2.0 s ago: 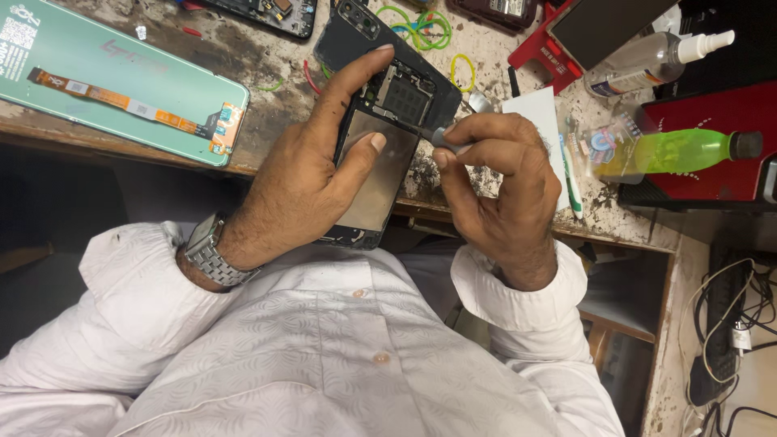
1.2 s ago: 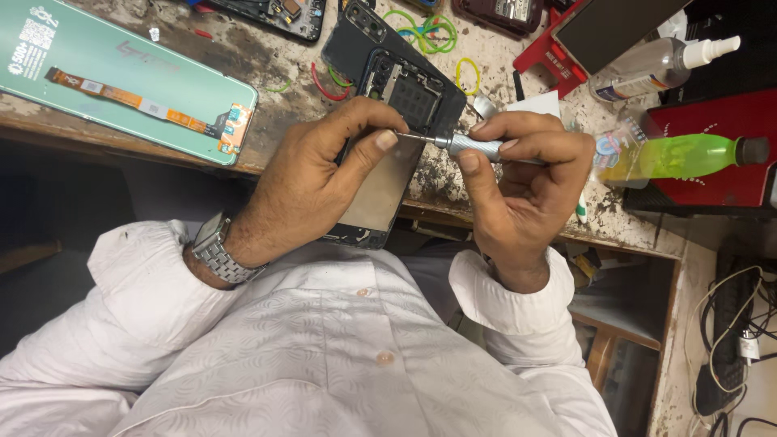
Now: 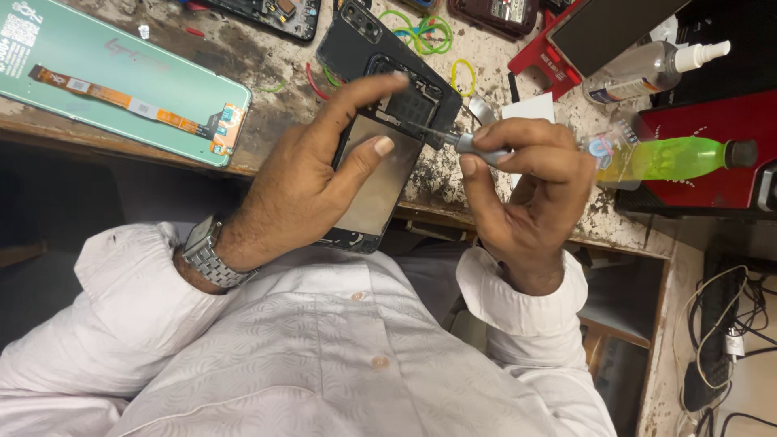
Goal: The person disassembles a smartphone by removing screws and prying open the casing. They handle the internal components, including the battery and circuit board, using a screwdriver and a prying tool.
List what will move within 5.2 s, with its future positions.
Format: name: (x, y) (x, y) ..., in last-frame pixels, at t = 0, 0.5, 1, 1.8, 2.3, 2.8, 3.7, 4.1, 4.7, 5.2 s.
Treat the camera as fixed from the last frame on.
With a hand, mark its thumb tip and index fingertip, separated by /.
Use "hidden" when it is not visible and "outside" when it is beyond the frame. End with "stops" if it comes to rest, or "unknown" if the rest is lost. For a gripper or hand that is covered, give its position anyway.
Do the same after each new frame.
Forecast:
opened black smartphone: (381, 155) (376, 159) (373, 159) (366, 160) (367, 161) (370, 163) (336, 124) (343, 126) (360, 140) (358, 136)
silver precision screwdriver: (474, 146) (452, 147) (440, 146) (439, 144) (438, 136) (437, 142) (483, 121) (481, 106) (457, 169) (448, 173)
left hand: (384, 146)/(391, 83) (376, 153)/(381, 66) (376, 153)/(381, 66) (366, 152)/(367, 60) (367, 154)/(367, 55) (369, 158)/(365, 60) (356, 153)/(345, 110) (362, 151)/(362, 110) (384, 158)/(386, 138) (378, 151)/(380, 141)
right hand: (460, 154)/(511, 158) (442, 153)/(483, 159) (433, 157)/(468, 160) (436, 157)/(467, 139) (428, 152)/(463, 137) (425, 157)/(452, 126) (474, 119)/(478, 111) (470, 101)/(475, 89) (452, 178)/(466, 165) (444, 181)/(458, 169)

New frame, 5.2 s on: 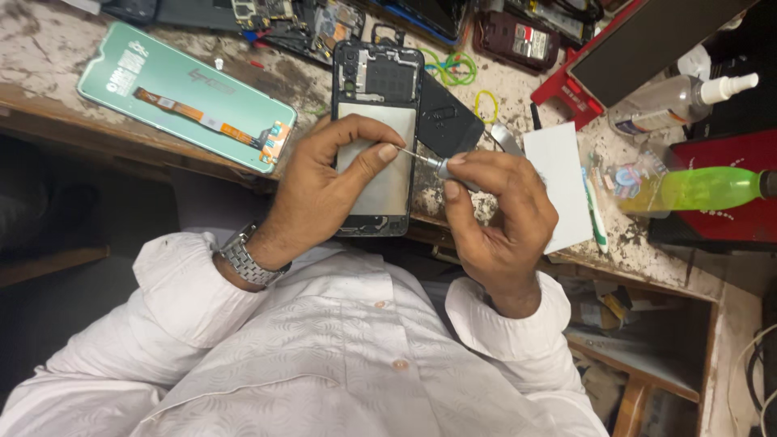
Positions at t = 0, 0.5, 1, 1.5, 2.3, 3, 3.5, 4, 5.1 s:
opened black smartphone: (374, 138) (381, 155) (385, 164) (394, 140) (437, 154) (404, 172) (374, 143) (366, 134) (357, 139)
silver precision screwdriver: (452, 171) (467, 132) (436, 106) (448, 81) (454, 92) (461, 104) (515, 83) (479, 107) (451, 159)
left hand: (390, 152)/(393, 144) (390, 169)/(409, 131) (387, 182)/(413, 140) (395, 168)/(416, 129) (409, 190)/(428, 159) (402, 189)/(426, 155) (383, 156)/(397, 125) (373, 145)/(385, 126) (375, 151)/(380, 143)
right hand: (449, 179)/(460, 167) (469, 146)/(479, 134) (435, 114)/(440, 96) (437, 94)/(446, 61) (465, 102)/(479, 55) (443, 111)/(477, 97) (500, 83)/(502, 76) (469, 111)/(476, 97) (453, 157)/(456, 144)

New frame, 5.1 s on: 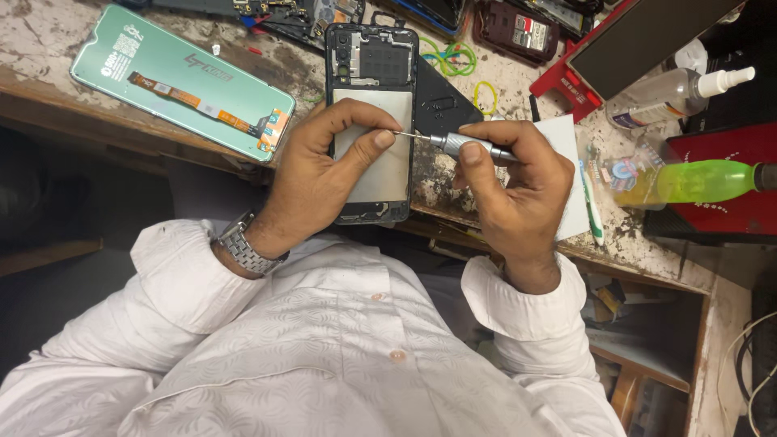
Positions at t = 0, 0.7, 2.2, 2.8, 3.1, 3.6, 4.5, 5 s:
opened black smartphone: (370, 125) (366, 119) (355, 100) (351, 101) (351, 95) (352, 98) (348, 93) (338, 83)
silver precision screwdriver: (464, 144) (457, 145) (456, 162) (450, 161) (456, 164) (455, 162) (451, 157) (456, 154)
left hand: (389, 137)/(392, 129) (383, 127)/(389, 124) (360, 136)/(348, 59) (360, 142)/(351, 61) (357, 143)/(353, 56) (361, 143)/(356, 56) (362, 139)/(351, 57) (355, 138)/(339, 54)
right hand: (466, 143)/(468, 131) (456, 149)/(469, 133) (454, 169)/(457, 157) (448, 173)/(458, 146) (447, 167)/(465, 153) (454, 176)/(471, 156) (445, 163)/(468, 153) (441, 159)/(454, 134)

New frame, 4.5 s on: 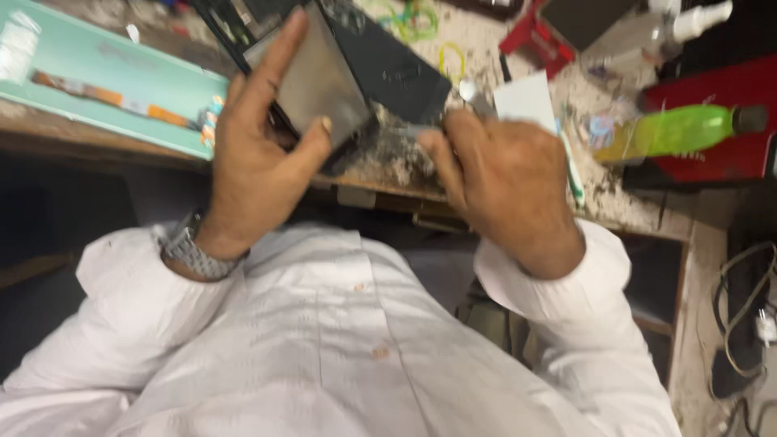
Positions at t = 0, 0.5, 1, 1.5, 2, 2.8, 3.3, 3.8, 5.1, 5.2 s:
opened black smartphone: (299, 70) (287, 60) (295, 56) (296, 64) (313, 77) (318, 82) (339, 109) (342, 107) (319, 102) (324, 100)
silver precision screwdriver: (425, 134) (429, 130) (456, 116) (448, 74) (429, 110) (420, 117) (471, 50) (455, 42) (440, 7) (450, 9)
left hand: (323, 122)/(294, 26) (316, 122)/(281, 24) (326, 124)/(295, 28) (330, 116)/(319, 48) (354, 109)/(353, 85) (348, 106)/(348, 99) (349, 128)/(367, 98) (350, 132)/(374, 102) (338, 124)/(356, 96) (337, 125)/(354, 97)
right hand: (419, 142)/(443, 127) (413, 137)/(425, 108) (436, 115)/(443, 102) (437, 71)/(442, 64) (428, 121)/(440, 111) (415, 131)/(425, 119) (461, 66)/(472, 54) (446, 56)/(457, 43) (436, 17)/(474, 1) (438, 20)/outside

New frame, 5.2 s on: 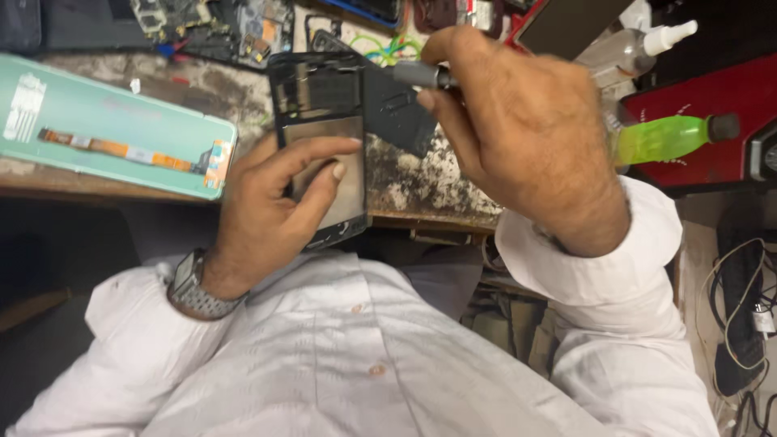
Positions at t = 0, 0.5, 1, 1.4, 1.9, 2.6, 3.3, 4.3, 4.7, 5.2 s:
opened black smartphone: (319, 148) (318, 154) (315, 148) (298, 125) (310, 141) (314, 141) (315, 141) stops
silver precision screwdriver: (425, 75) (411, 76) (416, 69) (430, 111) (431, 152) (408, 173) (408, 173) (392, 202) (377, 197) (370, 201)
left hand: (332, 170)/(346, 144) (336, 175)/(351, 151) (334, 167)/(344, 134) (331, 151)/(322, 96) (339, 157)/(340, 133) (345, 162)/(347, 153) (343, 159)/(347, 152) (315, 162)/(291, 96) stops
right hand: (415, 84)/(440, 64) (411, 83)/(447, 80) (422, 82)/(428, 55) (427, 112)/(432, 101) (434, 156)/(445, 142) (407, 181)/(418, 171) (406, 180)/(417, 170) (398, 207)/(401, 203) (385, 205)/(385, 201) (376, 214)/(377, 201)

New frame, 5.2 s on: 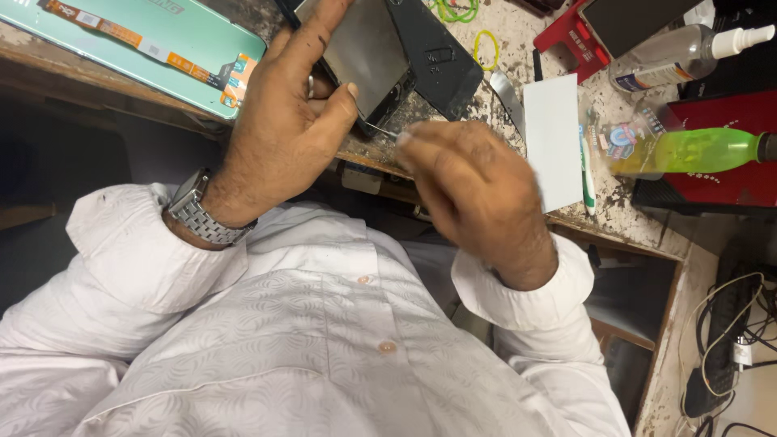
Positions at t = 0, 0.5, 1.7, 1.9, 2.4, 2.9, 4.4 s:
opened black smartphone: (352, 51) (352, 47) (348, 42) (348, 37) (353, 28) (342, 18) (371, 46)
silver precision screwdriver: (407, 141) (426, 148) (412, 144) (412, 140) (416, 136) (529, 63) (470, 99)
left hand: (349, 88)/outside (349, 98)/outside (350, 100)/outside (349, 102)/outside (352, 95)/outside (350, 87)/outside (395, 78)/(393, 70)
right hand: (410, 160)/(417, 141) (425, 170)/(446, 158) (405, 165)/(421, 130) (408, 162)/(424, 129) (410, 154)/(423, 125) (511, 62)/(524, 50) (465, 111)/(486, 97)

